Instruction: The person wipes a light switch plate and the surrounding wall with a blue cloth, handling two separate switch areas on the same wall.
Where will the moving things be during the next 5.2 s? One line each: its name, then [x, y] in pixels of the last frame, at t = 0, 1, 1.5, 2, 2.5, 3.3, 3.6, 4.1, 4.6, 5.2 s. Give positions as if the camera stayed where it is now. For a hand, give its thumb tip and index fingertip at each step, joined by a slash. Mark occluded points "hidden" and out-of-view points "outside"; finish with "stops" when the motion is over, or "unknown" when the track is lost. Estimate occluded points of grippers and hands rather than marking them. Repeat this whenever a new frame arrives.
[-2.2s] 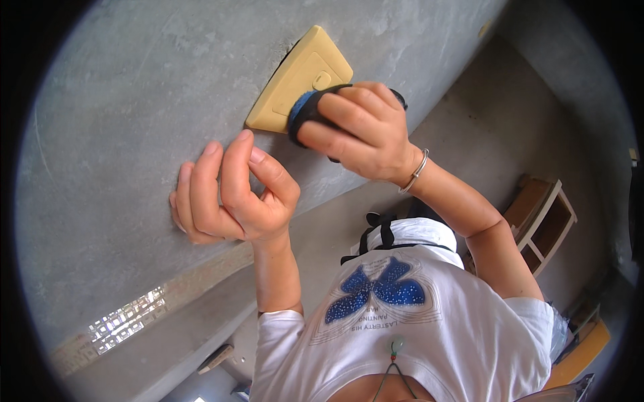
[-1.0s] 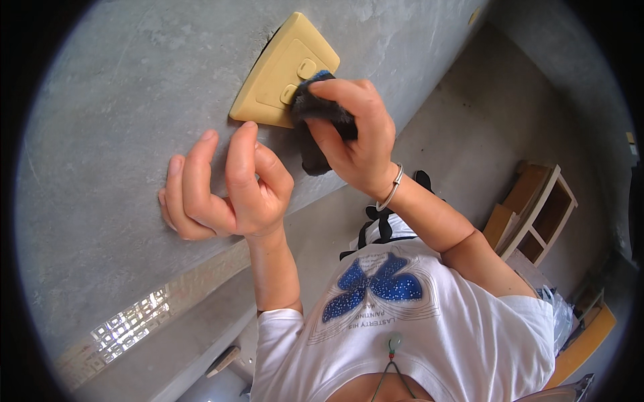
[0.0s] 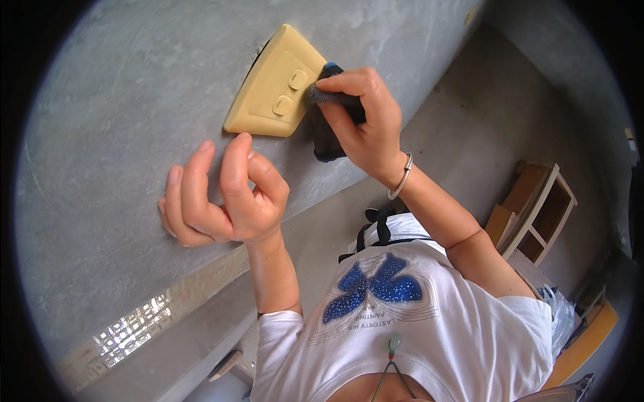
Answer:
blue and gray cleaning cloth: [330, 113] [278, 99] [322, 90] [283, 133] [329, 63] [324, 76] [341, 93] [319, 106] [274, 116] [307, 119]
left hand: [235, 149]/[237, 141] [244, 147]/[250, 143] [176, 259]/[168, 251] [176, 230]/[175, 221] [185, 228]/[184, 217] [187, 225]/[183, 217] [186, 228]/[182, 218] [186, 221]/[183, 219] [183, 222]/[181, 219] [187, 220]/[184, 217]
right hand: [321, 100]/[328, 85] [281, 119]/[282, 110] [301, 38]/[297, 25] [291, 158]/[276, 155] [340, 33]/[321, 21] [321, 78]/[316, 65] [344, 56]/[334, 43] [324, 74]/[321, 60] [290, 136]/[273, 132] [312, 120]/[304, 111]

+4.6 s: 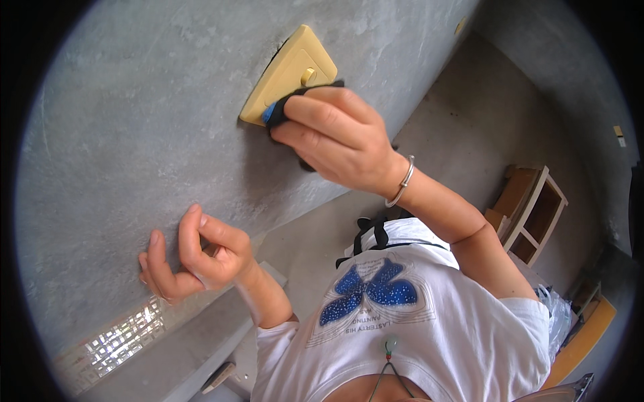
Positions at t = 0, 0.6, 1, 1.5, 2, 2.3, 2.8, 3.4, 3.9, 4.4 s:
blue and gray cleaning cloth: [287, 113] [316, 118] [303, 91] [317, 126] [337, 74] [321, 131] [287, 155] [288, 124] [343, 92] [307, 150]
left hand: [192, 212]/[188, 211] [196, 210]/[191, 209] [201, 216]/[196, 207] [199, 209]/[196, 207] [197, 208]/[193, 208] [201, 213]/[196, 207] [201, 214]/[202, 209] [198, 214]/[207, 209] [197, 211]/[205, 205] [201, 211]/[201, 206]
right hand: [299, 134]/[286, 127] [319, 120]/[315, 109] [307, 116]/[299, 104] [319, 113]/[320, 99] [334, 75]/[336, 61] [324, 99]/[326, 85] [296, 118]/[287, 106] [293, 96]/[272, 87] [347, 80]/[343, 67] [310, 135]/[307, 126]

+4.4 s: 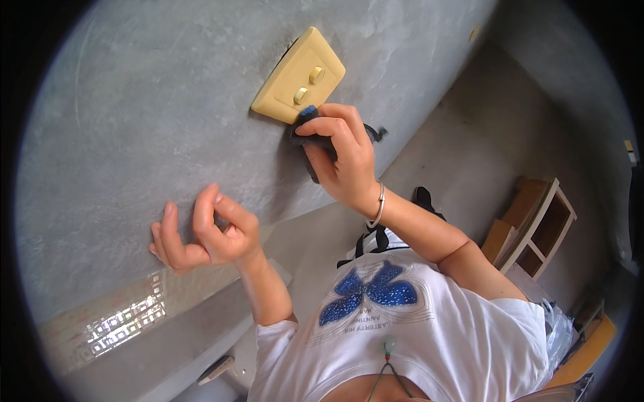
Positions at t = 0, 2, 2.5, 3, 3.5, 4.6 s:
blue and gray cleaning cloth: [314, 143] [300, 132] [331, 114] [315, 143] [288, 144] [334, 58]
left hand: [210, 191]/[211, 187] [178, 225]/[167, 227] [180, 223]/[169, 227] [177, 221]/[167, 226] [180, 222]/[168, 224] [176, 235]/[168, 235]
right hand: [318, 130]/[315, 120] [310, 125]/[299, 105] [333, 104]/[333, 90] [328, 123]/[323, 109] [299, 137]/[290, 126] [338, 49]/[323, 33]

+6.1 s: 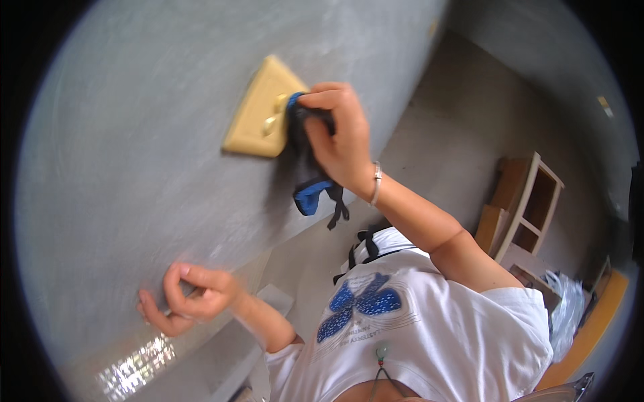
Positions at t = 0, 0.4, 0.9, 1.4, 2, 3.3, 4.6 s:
blue and gray cleaning cloth: [307, 151] [399, 191] [479, 175] [402, 167] hidden [460, 127] [487, 83]
left hand: [174, 266]/[169, 267] [306, 269]/[304, 259] [540, 323]/[533, 334] [293, 270]/[300, 273] [281, 173]/[233, 190] [285, 152]/[231, 184] [350, 234]/[322, 251]
right hand: [310, 121]/[302, 106] [399, 167]/[397, 158] [482, 159]/[481, 153] [389, 147]/[386, 143] [378, 144]/[372, 142] [455, 107]/[449, 102] [478, 65]/[486, 41]

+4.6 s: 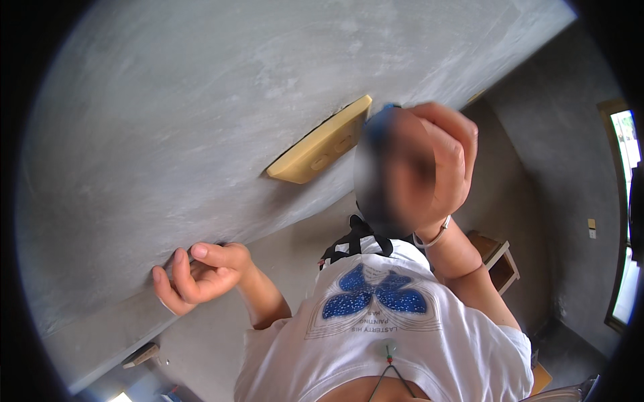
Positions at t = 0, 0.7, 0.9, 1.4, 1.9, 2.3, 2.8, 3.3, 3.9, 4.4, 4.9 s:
blue and gray cleaning cloth: [378, 166] [417, 134] [463, 170] [509, 217] [534, 239] [523, 231] [486, 167] [453, 110] [457, 95] [446, 123] [451, 93]
left hand: [191, 249]/[172, 252] [195, 232]/[184, 232] [295, 229]/[289, 224] [419, 218]/[425, 223] [490, 215]/[496, 219] [503, 175]/[510, 178] [498, 100]/[502, 104] [462, 123]/[467, 126] [480, 94]/[473, 91] [467, 86]/[462, 89] [470, 88]/[467, 90]
right hand: [390, 140]/[394, 121] [456, 103]/[454, 83] [482, 140]/[462, 119] [520, 214]/[519, 187] [544, 242]/[546, 227] [522, 228]/[523, 221] [497, 170]/[484, 160] [456, 108]/[451, 107] [457, 97]/[459, 99] [448, 121]/[446, 124] [454, 98]/[455, 98]

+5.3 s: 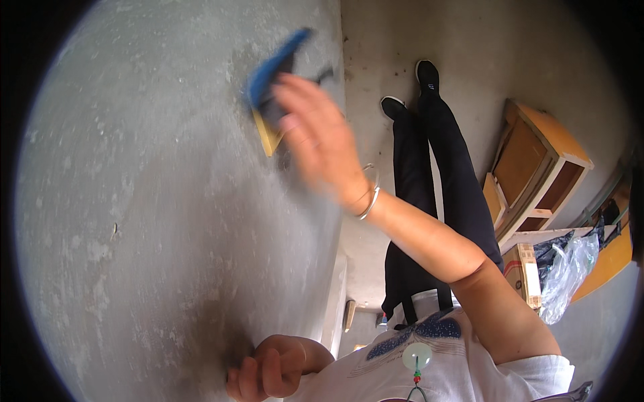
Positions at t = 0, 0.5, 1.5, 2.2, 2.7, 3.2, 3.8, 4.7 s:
blue and gray cleaning cloth: [272, 80] [261, 100] [302, 107] [290, 116] [275, 133] [312, 145] [284, 91] [291, 78]
left hand: [259, 364]/[263, 352] [261, 354]/[262, 339] [262, 348]/[268, 328] [265, 336]/[268, 317] [262, 340]/[272, 320] [265, 325]/[270, 312] [262, 333]/[269, 312] [263, 328]/[273, 308]
right hand: [296, 117]/[290, 92] [269, 143]/[261, 98] [309, 109]/[306, 96] [310, 137]/[305, 120] [274, 151]/[271, 139] [318, 156]/[314, 144] [286, 123]/[269, 91] [292, 108]/[284, 75]

